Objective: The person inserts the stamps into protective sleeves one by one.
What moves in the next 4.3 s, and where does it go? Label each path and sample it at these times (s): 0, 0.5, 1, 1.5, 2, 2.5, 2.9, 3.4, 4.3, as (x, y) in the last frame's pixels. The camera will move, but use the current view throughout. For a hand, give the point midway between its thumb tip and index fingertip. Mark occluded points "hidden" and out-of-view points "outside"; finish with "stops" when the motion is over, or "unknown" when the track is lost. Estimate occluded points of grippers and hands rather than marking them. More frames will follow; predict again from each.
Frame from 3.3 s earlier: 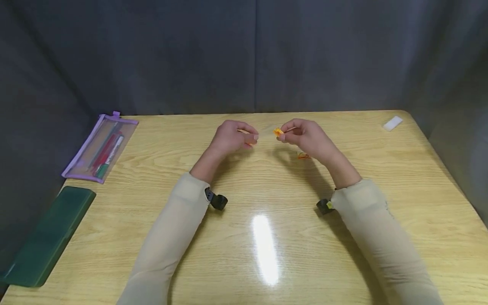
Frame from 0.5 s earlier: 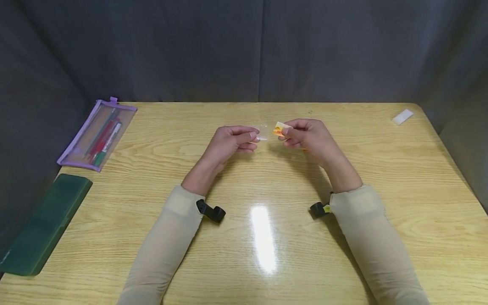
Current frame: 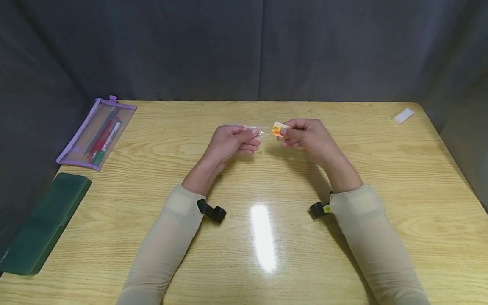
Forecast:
orange and cream stamp: (280, 130) (278, 130) (277, 131) (278, 128) (277, 128) (275, 132) (273, 135) (269, 134) (267, 132)

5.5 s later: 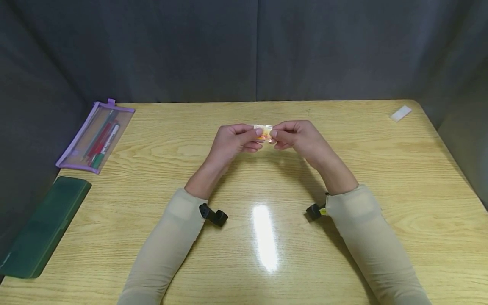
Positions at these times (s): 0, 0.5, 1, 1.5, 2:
orange and cream stamp: (264, 134) (264, 134) (265, 136) (268, 135) (276, 126)
clear plastic sleeve: (263, 134) (263, 134) (264, 136) (267, 135) (275, 126)
right hand: (271, 135) (270, 136) (270, 136) (274, 133) (283, 125)

